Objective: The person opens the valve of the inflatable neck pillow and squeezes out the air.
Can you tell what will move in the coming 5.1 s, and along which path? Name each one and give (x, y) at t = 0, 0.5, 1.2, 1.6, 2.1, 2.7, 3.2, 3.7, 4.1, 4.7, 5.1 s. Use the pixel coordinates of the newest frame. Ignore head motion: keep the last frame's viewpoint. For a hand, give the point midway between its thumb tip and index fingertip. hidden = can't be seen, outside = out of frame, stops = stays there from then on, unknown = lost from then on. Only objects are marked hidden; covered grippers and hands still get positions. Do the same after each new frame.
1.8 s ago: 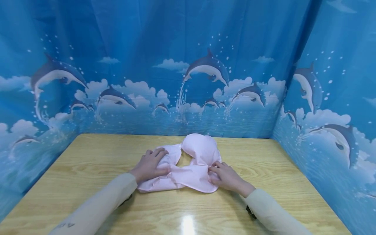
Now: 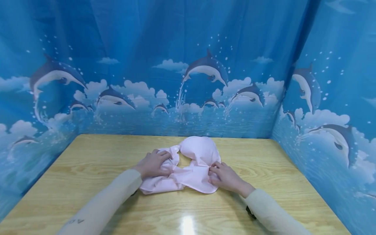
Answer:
left hand: (172, 166) (173, 167) (173, 166) (172, 166) (164, 172) (164, 176) (166, 171) (167, 172) (171, 163) (175, 161) (176, 165)

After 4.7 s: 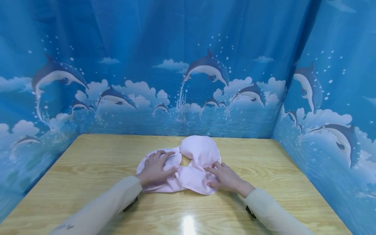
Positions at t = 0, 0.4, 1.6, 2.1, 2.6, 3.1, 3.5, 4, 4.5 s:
left hand: (176, 161) (177, 165) (182, 167) (184, 170) (185, 172) (182, 170) (182, 171) stops

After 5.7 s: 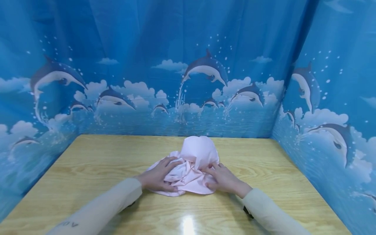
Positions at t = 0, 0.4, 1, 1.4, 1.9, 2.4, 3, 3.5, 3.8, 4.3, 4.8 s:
left hand: (179, 176) (181, 176) (188, 169) (191, 172) (190, 171) (192, 175) stops

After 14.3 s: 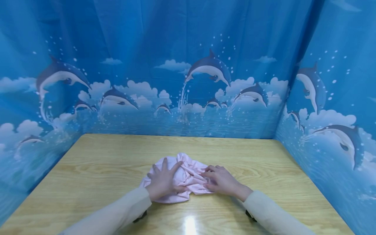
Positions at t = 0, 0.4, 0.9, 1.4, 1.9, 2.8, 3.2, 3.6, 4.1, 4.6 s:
left hand: (184, 175) (183, 176) (183, 176) (182, 177) (181, 176) (192, 174) (192, 174) (192, 174) (197, 178) (197, 180)

